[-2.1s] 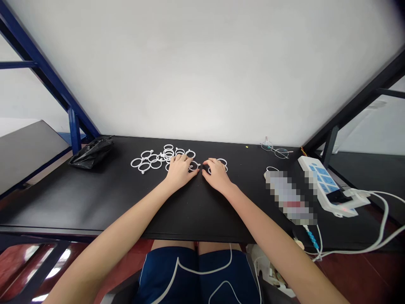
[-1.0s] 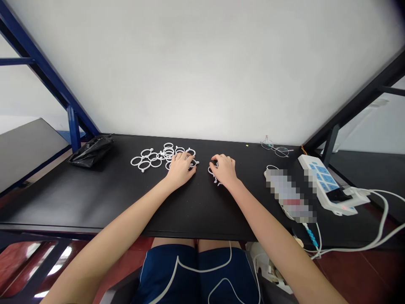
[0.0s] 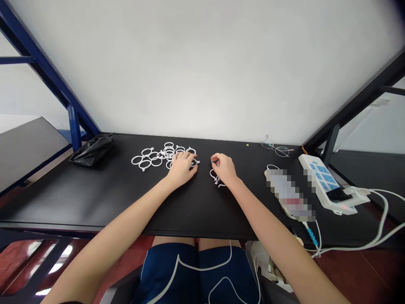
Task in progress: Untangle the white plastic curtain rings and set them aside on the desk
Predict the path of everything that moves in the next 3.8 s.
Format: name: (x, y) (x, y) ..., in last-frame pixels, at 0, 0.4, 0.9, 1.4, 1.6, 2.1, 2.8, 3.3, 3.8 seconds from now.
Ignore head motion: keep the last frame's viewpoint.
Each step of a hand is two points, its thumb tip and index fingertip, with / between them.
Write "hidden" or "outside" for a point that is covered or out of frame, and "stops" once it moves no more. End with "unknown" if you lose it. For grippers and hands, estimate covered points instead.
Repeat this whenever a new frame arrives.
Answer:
white plastic curtain ring: (216, 162) (217, 160) (212, 154) (201, 158) stops
right hand: (215, 163)/(210, 161) (216, 158)/(211, 158) (211, 154)/(209, 156) (203, 160)/(200, 163) (202, 161)/(200, 164) (205, 158)/(202, 160) stops

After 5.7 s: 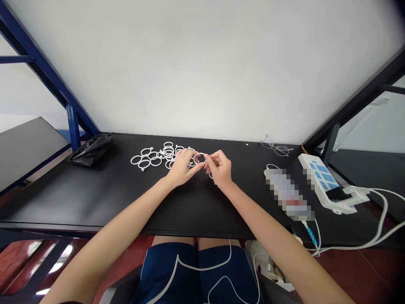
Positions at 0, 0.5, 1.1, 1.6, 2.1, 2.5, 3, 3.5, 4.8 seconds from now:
left hand: (203, 162)/(200, 159) (203, 163)/(200, 166) (204, 164)/(199, 168) (203, 164)/(195, 167) (203, 164)/(202, 167) (203, 163)/(200, 167) (203, 162)/(200, 168) (203, 162)/(196, 160) (197, 165)/(194, 160)
right hand: (205, 156)/(210, 162) (208, 157)/(214, 169) (210, 156)/(214, 168) (208, 157)/(212, 169) (208, 157)/(209, 170) (208, 156)/(212, 169) (208, 157)/(212, 170) (208, 156)/(207, 162) (214, 165)/(208, 158)

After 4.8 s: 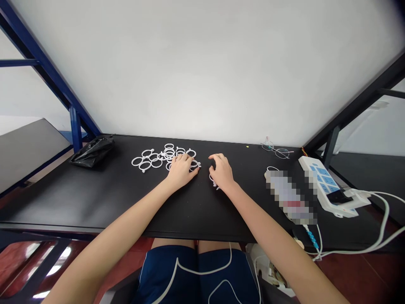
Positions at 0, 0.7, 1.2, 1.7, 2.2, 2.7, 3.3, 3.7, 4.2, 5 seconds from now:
white plastic curtain ring: hidden (217, 168) (217, 168) (211, 167) (216, 167) (215, 157) (206, 162) (203, 165) (198, 164) (197, 161)
left hand: (197, 167)/(195, 162) (198, 168)/(196, 160) (199, 167)/(198, 161) (199, 167)/(198, 161) (199, 167)/(198, 161) (199, 167)/(199, 162) (205, 170)/(204, 153) (207, 171)/(207, 160) (204, 167)/(199, 161) (203, 161)/(202, 158)
right hand: (214, 167)/(208, 160) (221, 151)/(219, 152) (218, 154)/(217, 160) (216, 166)/(214, 161) (219, 166)/(217, 163) (220, 154)/(222, 156) (208, 158)/(212, 161) (204, 161)/(207, 164) (201, 163)/(203, 163) (204, 159)/(205, 162)

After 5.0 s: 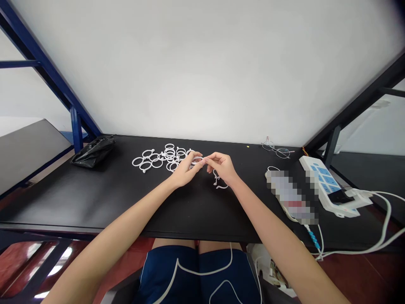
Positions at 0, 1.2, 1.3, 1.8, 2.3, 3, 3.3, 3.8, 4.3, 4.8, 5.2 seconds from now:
white plastic curtain ring: (198, 161) (199, 162) (199, 161) (199, 162) (198, 165) (196, 165) (197, 167) (199, 173) (201, 175) stops
white plastic curtain ring: (218, 173) (218, 173) (218, 173) (218, 173) (218, 173) (218, 173) (218, 173) (215, 168) (212, 165) (208, 164) (205, 166)
left hand: (203, 161)/(203, 158) (200, 160)/(196, 169) (200, 160)/(196, 169) (200, 160)/(196, 170) (200, 160)/(196, 170) (204, 167)/(199, 166) (201, 166)/(198, 165) (196, 163)/(197, 162) (199, 166)/(199, 165) (202, 166)/(205, 162) (201, 164)/(204, 165)
right hand: (204, 159)/(205, 162) (205, 160)/(210, 170) (205, 160)/(210, 170) (205, 160)/(210, 170) (207, 159)/(215, 169) (210, 157)/(213, 167) (212, 155)/(212, 164) (220, 167)/(213, 161) (219, 165)/(214, 161) (210, 160)/(210, 160) (208, 160)/(208, 161)

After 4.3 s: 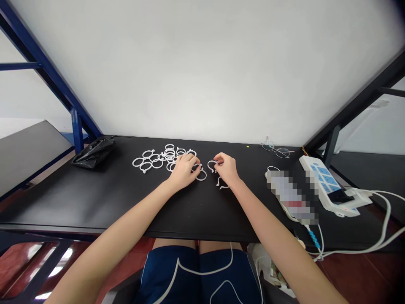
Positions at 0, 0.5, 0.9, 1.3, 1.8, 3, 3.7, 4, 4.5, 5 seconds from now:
white plastic curtain ring: (212, 165) (208, 164) (205, 166) (203, 165) (202, 164) (203, 165) (200, 162) stops
right hand: (219, 166)/(214, 161) (210, 160)/(210, 161) (208, 160)/(208, 161) (205, 158)/(206, 159) (204, 160)/(202, 160) (208, 157)/(211, 164) (208, 157)/(211, 168) stops

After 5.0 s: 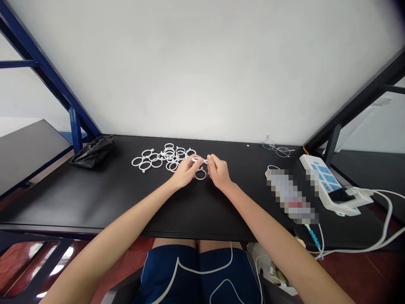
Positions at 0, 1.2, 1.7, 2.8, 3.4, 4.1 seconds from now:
white plastic curtain ring: (199, 160) (199, 161) (199, 161) (199, 169) stops
white plastic curtain ring: (223, 182) (223, 182) (223, 182) (223, 182) (222, 177) (215, 171)
left hand: (202, 159)/(203, 164) (203, 159)/(202, 165) (204, 160)/(203, 165) (205, 175)/(202, 168) stops
right hand: (209, 157)/(212, 169) (208, 157)/(212, 168) (208, 157)/(212, 168) (206, 156)/(218, 174) (203, 162)/(216, 174) (208, 162)/(211, 168)

